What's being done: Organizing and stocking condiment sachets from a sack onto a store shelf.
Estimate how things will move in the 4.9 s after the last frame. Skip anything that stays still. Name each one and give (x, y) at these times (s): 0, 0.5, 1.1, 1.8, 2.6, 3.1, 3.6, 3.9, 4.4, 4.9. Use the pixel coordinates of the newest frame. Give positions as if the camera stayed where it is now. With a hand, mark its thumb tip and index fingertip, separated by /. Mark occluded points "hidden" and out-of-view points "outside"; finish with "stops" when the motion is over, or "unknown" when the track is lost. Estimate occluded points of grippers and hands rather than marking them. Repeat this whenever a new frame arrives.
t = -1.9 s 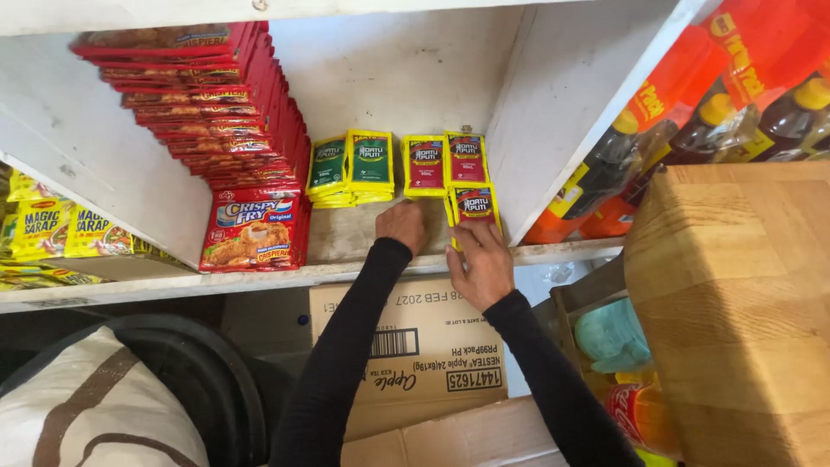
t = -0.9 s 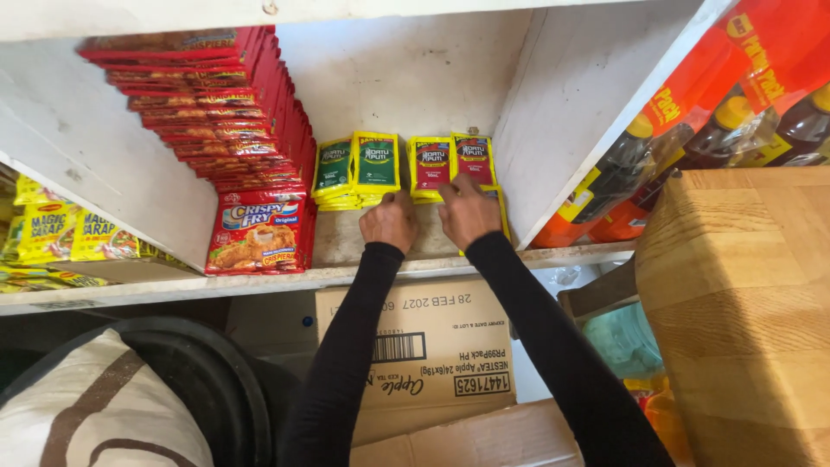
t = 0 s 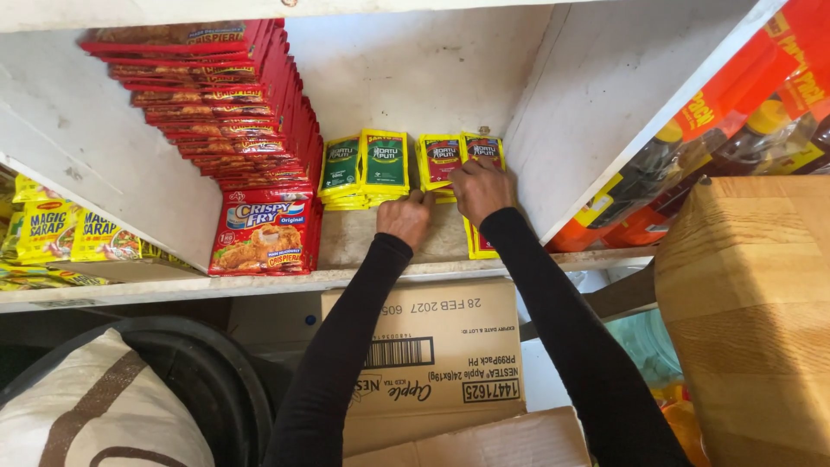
left hand: (425, 209)/(427, 201) (427, 205)/(425, 202) (427, 207)/(427, 205) (438, 207)/(431, 203) (424, 200)/(423, 194) (427, 203)/(427, 201) (431, 150)/(415, 138) (433, 154)/(410, 151) (434, 163)/(414, 141) (433, 154)/(409, 147)

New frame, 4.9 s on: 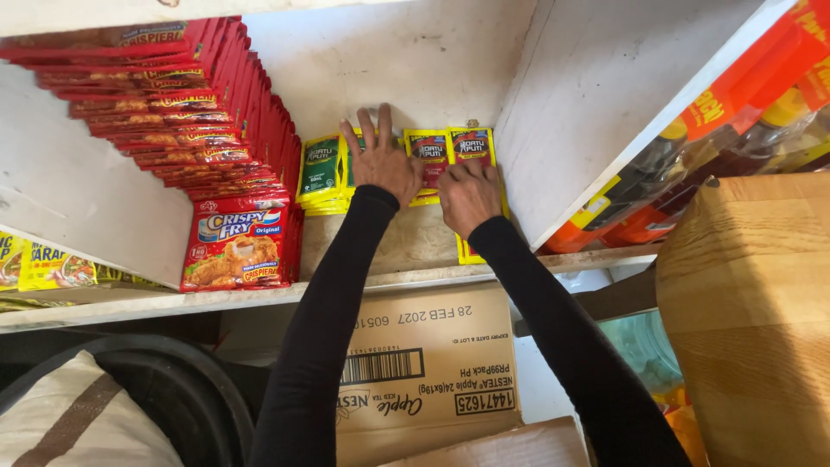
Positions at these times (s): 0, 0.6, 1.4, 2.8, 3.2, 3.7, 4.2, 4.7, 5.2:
stack of red Datu Puti sachets: (428, 161) (428, 161) (426, 158) (428, 160) (423, 177) (423, 177) (423, 177) (423, 177) (414, 171)
left hand: (418, 157)/(393, 151) (419, 161)/(397, 173) (439, 177)/(422, 155) (379, 187)/(348, 159) (418, 301)/(382, 261) outside (414, 456)/(404, 423) (482, 391)/(493, 387) (485, 382)/(485, 383)
right hand: (443, 193)/(443, 186) (447, 190)/(444, 184) (449, 194)/(450, 163) (393, 197)/(394, 169) (419, 298)/(407, 262) (391, 453)/(387, 416) (420, 403)/(407, 374) (444, 184)/(442, 180) (399, 152)/(407, 150)

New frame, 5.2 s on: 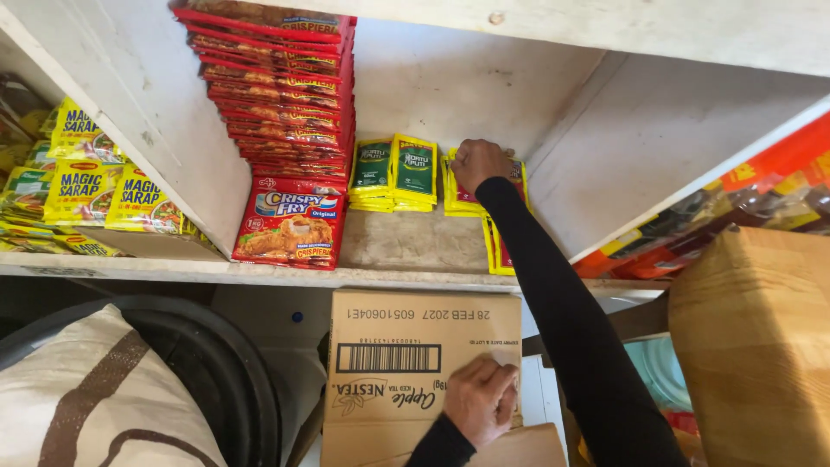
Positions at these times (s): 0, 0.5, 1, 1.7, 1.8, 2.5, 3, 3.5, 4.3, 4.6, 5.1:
right hand: (453, 164)/(461, 164) (446, 165)/(453, 162) (446, 166)/(455, 164) (458, 171)/(443, 164) (461, 175)/(441, 167) (467, 181)/(443, 178) (475, 174)/(452, 154) (466, 180)/(453, 164) (454, 215)/(469, 190) (456, 205)/(466, 196) (457, 202)/(458, 196)

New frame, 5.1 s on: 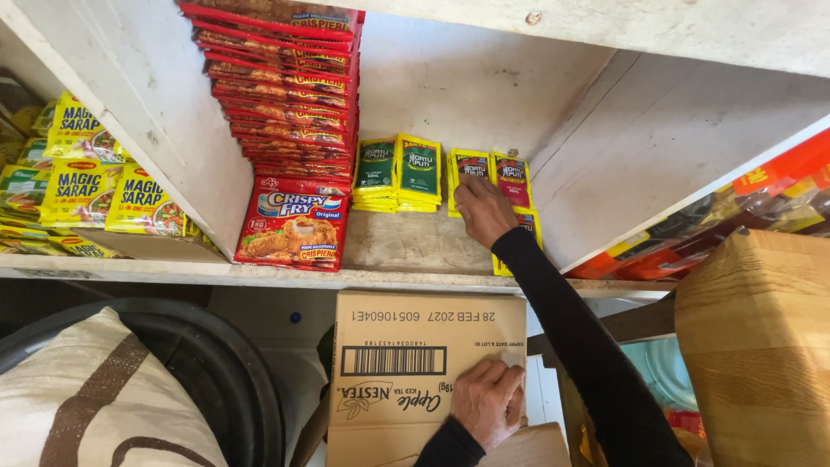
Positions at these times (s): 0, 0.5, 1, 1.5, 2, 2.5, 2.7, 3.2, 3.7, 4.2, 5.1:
left hand: (509, 387)/(516, 378) (512, 388)/(520, 376) outside outside outside outside outside outside outside outside outside
right hand: (461, 206)/(462, 199) (459, 214)/(462, 199) (420, 407)/(411, 379) outside outside outside outside outside outside outside/(448, 462) outside

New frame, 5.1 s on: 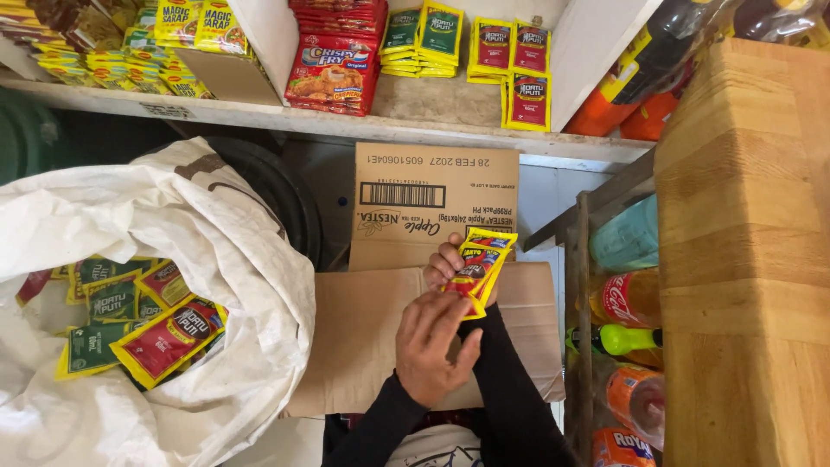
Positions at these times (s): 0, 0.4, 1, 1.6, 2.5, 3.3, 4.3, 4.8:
bunch of red and yellow soy sauce sachets: (476, 270) (449, 332) (417, 347) (445, 312) (438, 304) (442, 311) (414, 307) (445, 292)
red soy sauce sachet with yellow border: (169, 339) (169, 339) (169, 339) (169, 339) (71, 313) hidden hidden hidden
left hand: (477, 332)/(465, 298) (449, 332)/(433, 290) (412, 339)/(391, 330) (346, 372)/(348, 343) (80, 326)/(55, 334) (171, 313)/(168, 311) (286, 393)/(268, 356) (387, 320)/(382, 299)
right hand: (489, 246)/(453, 239) (449, 299)/(424, 281) (449, 315)/(410, 330) (446, 317)/(431, 298) (449, 297)/(433, 284) (452, 300)/(432, 291) (436, 289)/(410, 281) (472, 277)/(443, 264)

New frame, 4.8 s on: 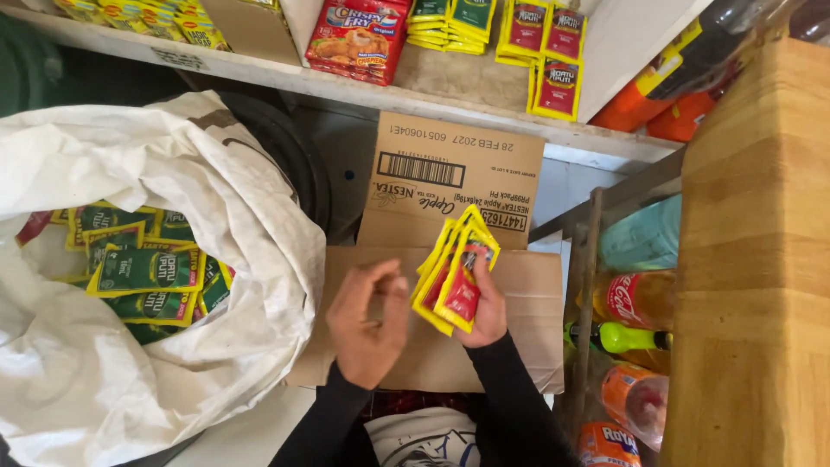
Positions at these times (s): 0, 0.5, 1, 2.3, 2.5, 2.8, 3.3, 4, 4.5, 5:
bunch of red and yellow soy sauce sachets: (456, 270) (465, 265) (479, 256) (476, 282) (477, 287) (483, 273) (494, 273) (484, 249) (494, 165) (508, 72)
left hand: (402, 287)/(400, 266) (439, 300)/(435, 298) (455, 301)/(430, 257) (448, 291)/(445, 255) (461, 296)/(457, 248) (465, 288)/(461, 236) (474, 292)/(494, 238) (484, 262)/(483, 239) (482, 144)/(494, 155) (506, 61)/(506, 70)
right hand: (486, 257)/(457, 241) (502, 253)/(468, 232) (512, 255)/(480, 233) (491, 300)/(507, 262) (479, 303)/(516, 252) (476, 293)/(513, 245) (482, 297)/(505, 250) (494, 253)/(496, 221) (507, 152)/(527, 136) (522, 84)/(537, 74)

